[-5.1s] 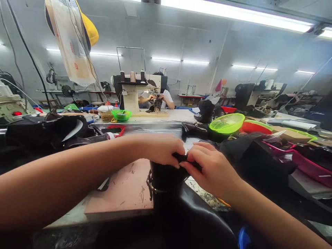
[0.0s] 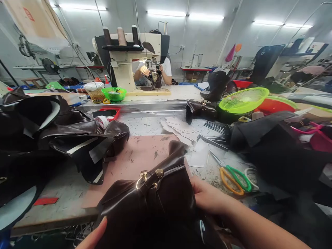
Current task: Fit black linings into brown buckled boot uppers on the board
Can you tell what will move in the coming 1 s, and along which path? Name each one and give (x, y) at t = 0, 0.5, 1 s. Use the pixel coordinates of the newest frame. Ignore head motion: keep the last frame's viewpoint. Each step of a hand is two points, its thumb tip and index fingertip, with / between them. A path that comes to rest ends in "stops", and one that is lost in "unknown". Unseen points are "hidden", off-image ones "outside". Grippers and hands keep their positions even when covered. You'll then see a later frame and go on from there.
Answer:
brown buckled boot upper with black lining: (150, 201) (163, 211) (165, 148)
right hand: (176, 205)/(169, 204) (211, 220)/(197, 228) (165, 180)/(170, 173)

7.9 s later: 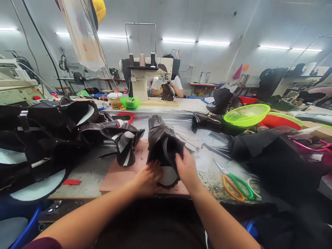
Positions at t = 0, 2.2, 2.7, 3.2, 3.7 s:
brown buckled boot upper with black lining: (163, 147) (158, 144) (171, 155) (174, 155) (170, 153)
left hand: (161, 189)/(161, 171) (175, 186)/(176, 176) (152, 183)/(152, 181) (171, 176)/(170, 162) (172, 175)/(172, 172)

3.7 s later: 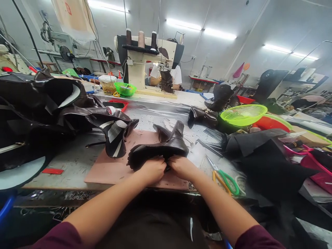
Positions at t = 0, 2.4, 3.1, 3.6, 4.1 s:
brown buckled boot upper with black lining: (163, 147) (164, 152) (167, 149) (155, 151) (152, 151)
left hand: (163, 169)/(164, 167) (140, 157)/(137, 144) (156, 150)/(159, 150) (156, 199)/(159, 195) (160, 189)/(156, 170)
right hand: (172, 167)/(168, 167) (201, 223)/outside (160, 150)/(166, 142) (158, 176)/(150, 163) (159, 169)/(156, 167)

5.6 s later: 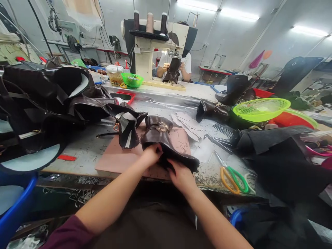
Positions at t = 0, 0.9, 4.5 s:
brown buckled boot upper with black lining: (163, 142) (164, 143) (158, 159)
left hand: (161, 152)/(161, 151) (156, 158)/(161, 154) unknown
right hand: (171, 168)/(166, 160) (177, 169)/(173, 171) (176, 148)/(179, 134)

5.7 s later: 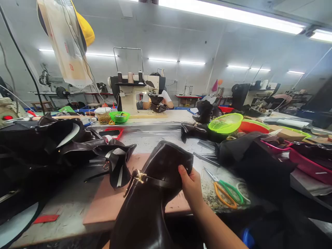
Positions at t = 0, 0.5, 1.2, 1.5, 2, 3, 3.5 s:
brown buckled boot upper with black lining: (150, 194) (170, 143) (181, 118) stops
unlined brown boot upper with white seam tape: (117, 163) (117, 163) (117, 163) (123, 175) (140, 186) (135, 180) (135, 178)
right hand: (179, 165)/(175, 164) (173, 120)/(176, 123) (147, 161)/(145, 159) (139, 155)/(138, 160) (149, 184)/(151, 170) (170, 153)/(165, 146) (152, 180)/(150, 172)

